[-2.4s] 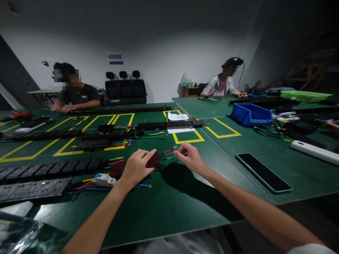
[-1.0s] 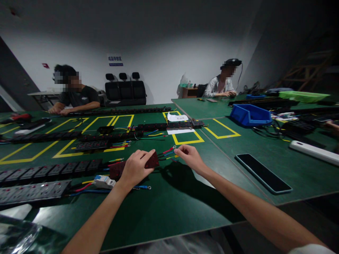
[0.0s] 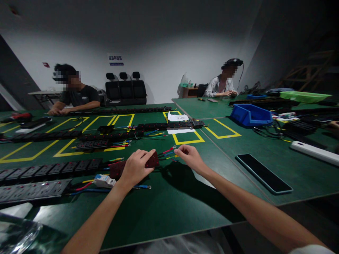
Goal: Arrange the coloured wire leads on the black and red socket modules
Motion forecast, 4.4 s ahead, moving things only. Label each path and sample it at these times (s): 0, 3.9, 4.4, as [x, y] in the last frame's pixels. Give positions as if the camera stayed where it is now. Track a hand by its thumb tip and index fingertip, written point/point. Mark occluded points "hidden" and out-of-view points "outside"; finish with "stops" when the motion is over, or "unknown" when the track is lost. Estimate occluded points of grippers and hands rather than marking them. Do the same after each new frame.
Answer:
red socket module with coloured leads: [134, 166] [140, 159] [91, 147]
left hand: [150, 165]/[155, 149] [165, 175]/[167, 149] [105, 152]/[110, 141]
right hand: [174, 150]/[178, 156] [250, 150]/[254, 170] [234, 160]/[242, 177]

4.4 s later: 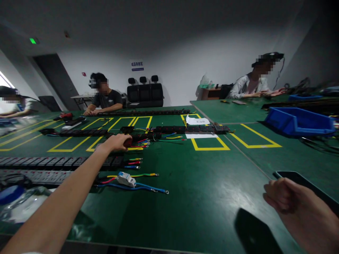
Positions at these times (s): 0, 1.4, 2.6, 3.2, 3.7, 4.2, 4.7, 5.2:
red socket module with coloured leads: [115, 144] [109, 150] stops
black socket module with coloured leads: [119, 144] [119, 144] [129, 136] [153, 155] [153, 158] [157, 158] stops
left hand: [126, 150]/[131, 140] [131, 144]/[125, 139] [143, 133]/[136, 129] [171, 158]/[164, 152] [163, 167]/[165, 152] [170, 168]/[171, 153] [172, 166]/[172, 152] [171, 162]/[169, 148]
right hand: [278, 178]/[289, 201] [254, 187]/[261, 209] [249, 186]/[249, 206] [206, 166]/[212, 175] [196, 157]/[200, 161] [197, 155]/[202, 163] [199, 153]/[202, 161] [202, 148]/[202, 155]

